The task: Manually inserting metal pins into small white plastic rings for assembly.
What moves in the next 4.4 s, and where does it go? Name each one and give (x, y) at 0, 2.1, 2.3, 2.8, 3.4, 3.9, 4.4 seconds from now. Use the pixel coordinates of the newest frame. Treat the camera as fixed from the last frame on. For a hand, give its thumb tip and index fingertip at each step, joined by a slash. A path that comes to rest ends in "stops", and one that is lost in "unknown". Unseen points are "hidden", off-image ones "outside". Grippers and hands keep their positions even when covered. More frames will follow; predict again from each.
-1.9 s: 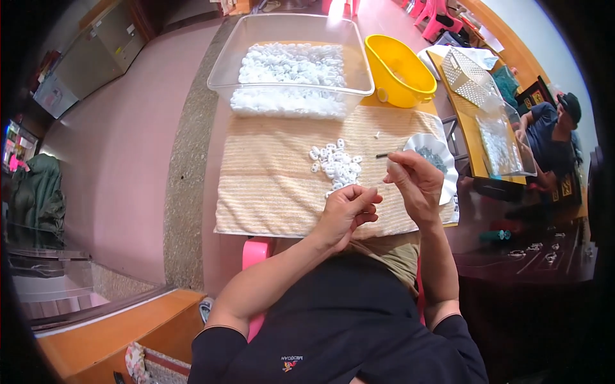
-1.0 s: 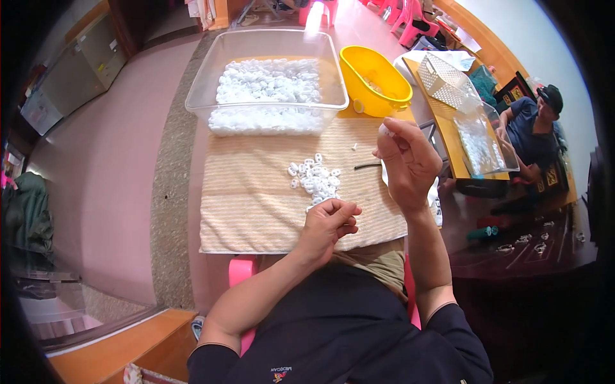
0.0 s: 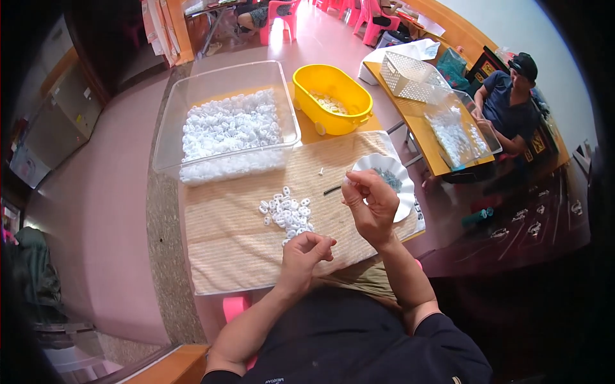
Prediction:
left hand: (327, 240)/(328, 243) (324, 242)/(324, 241) (307, 237)/(304, 227) outside outside outside outside
right hand: (347, 187)/(348, 176) (350, 98)/(352, 88) (360, 111)/(359, 101) (375, 193)/(370, 181) (357, 230)/(351, 223) (354, 242)/(348, 236) (338, 258)/(332, 252)

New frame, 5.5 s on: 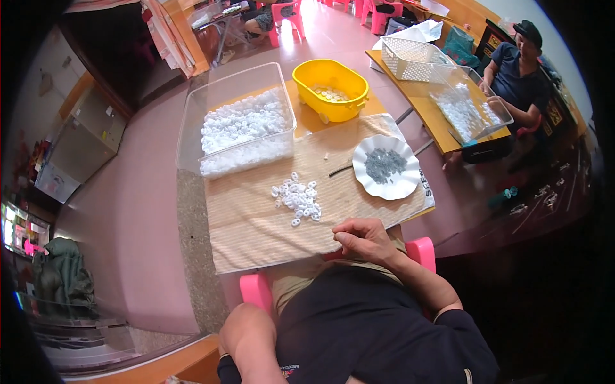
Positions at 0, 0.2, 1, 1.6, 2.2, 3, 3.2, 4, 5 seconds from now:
left hand: outside outside (299, 201)/(294, 198) (291, 199)/(287, 198) (294, 203)/(291, 202) (296, 203)/(293, 203) (297, 203)/(294, 203) (310, 207)/(311, 206) unknown
right hand: (340, 237)/(335, 233) (343, 234)/(338, 230) (360, 201)/(359, 197) (340, 209)/(338, 201) (326, 219)/(323, 212) (319, 220)/(319, 214) (321, 219)/(321, 214) (342, 191)/(342, 189) (354, 201)/(347, 197)

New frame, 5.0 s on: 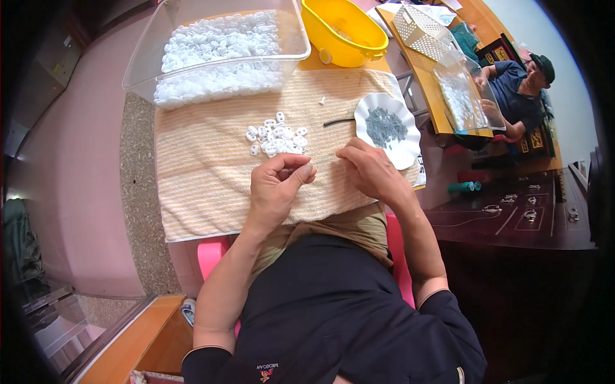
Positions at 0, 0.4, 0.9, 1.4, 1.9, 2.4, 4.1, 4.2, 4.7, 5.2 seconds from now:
small white plastic ring: (302, 131) (302, 131) (302, 131) (302, 131) (302, 131) (302, 131) (302, 131) (302, 131) (306, 135) (317, 152)
tiny metal pin: (336, 157) (323, 165) (319, 166) (317, 168) (317, 168) (316, 169) hidden hidden hidden hidden
right hand: (350, 162)/(343, 155) (329, 169)/(327, 166) (324, 169)/(319, 166) (322, 171)/(318, 167) (323, 171)/(319, 169) (322, 171)/(317, 170) (324, 146)/(321, 139) (320, 136)/(315, 129) (309, 138)/(312, 132) (318, 156)/(313, 144)

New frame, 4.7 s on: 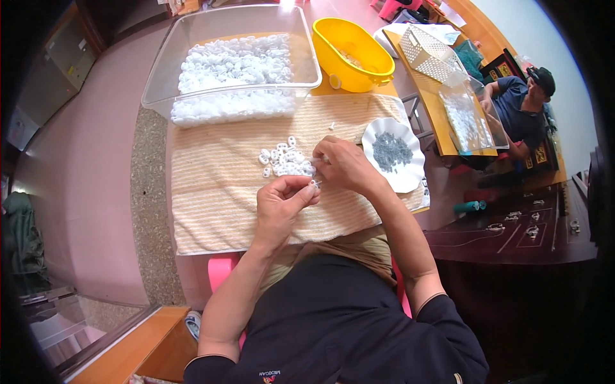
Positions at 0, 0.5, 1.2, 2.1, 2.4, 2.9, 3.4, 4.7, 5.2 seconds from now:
small white plastic ring: (313, 183) (315, 183) (315, 184) (317, 183) (317, 185) (318, 187) (318, 188) (322, 192) (326, 193)
small white plastic ring: (315, 159) (326, 176) (326, 183) (329, 183) (329, 184) (328, 185) (328, 186) (326, 191) (329, 192)
right hand: (318, 161)/(321, 156) (326, 180)/(322, 168) (326, 191)/(321, 176) (329, 189)/(324, 176) (329, 190)/(324, 177) (329, 193)/(322, 176) (329, 195)/(322, 177) (328, 199)/(320, 184) (330, 199)/(321, 186)

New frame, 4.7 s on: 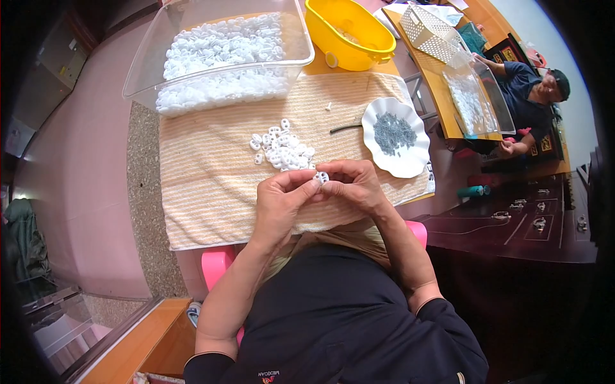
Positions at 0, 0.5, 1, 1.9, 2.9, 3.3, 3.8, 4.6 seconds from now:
small white plastic ring: (319, 179) (323, 179) (326, 183) (328, 188) hidden hidden hidden hidden
left hand: (316, 183)/(318, 174) (315, 183)/(318, 175) (319, 185)/(315, 184) (322, 189)/(320, 189) (323, 185)/(323, 185) (314, 177)/(313, 176) (289, 167)/(289, 165) (278, 160)/(276, 159)
right hand: (325, 186)/(317, 169) (328, 186)/(318, 172) (330, 192)/(322, 174) (330, 202)/(323, 185) (369, 62)/(367, 50) (352, 137)/(351, 126) (365, 154)/(364, 145) (321, 179)/(317, 168)

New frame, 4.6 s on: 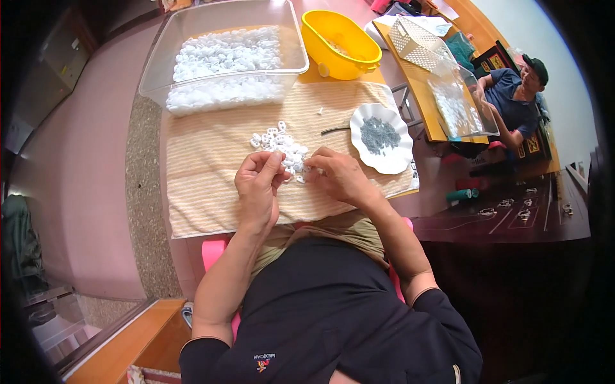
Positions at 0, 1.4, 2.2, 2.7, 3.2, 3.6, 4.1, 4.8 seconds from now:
small white plastic ring: (307, 169) (314, 168) (322, 180) stops
tiny metal pin: hidden hidden hidden (380, 150) (383, 148) (355, 161) (328, 183) (326, 180)
left hand: (275, 155)/(273, 155) (306, 172)/(308, 167) (318, 182)/(314, 178) (320, 184)/(316, 180) (318, 183)/(315, 178) (319, 185)/(320, 177) (322, 184)/(326, 183) (325, 186)/(320, 184)
right hand: (313, 174)/(309, 165) (318, 179)/(319, 170) (392, 150)/(388, 143) (390, 152)/(384, 150) (391, 153)/(387, 149) (359, 166)/(357, 162) (331, 186)/(329, 180) (330, 182)/(325, 183)

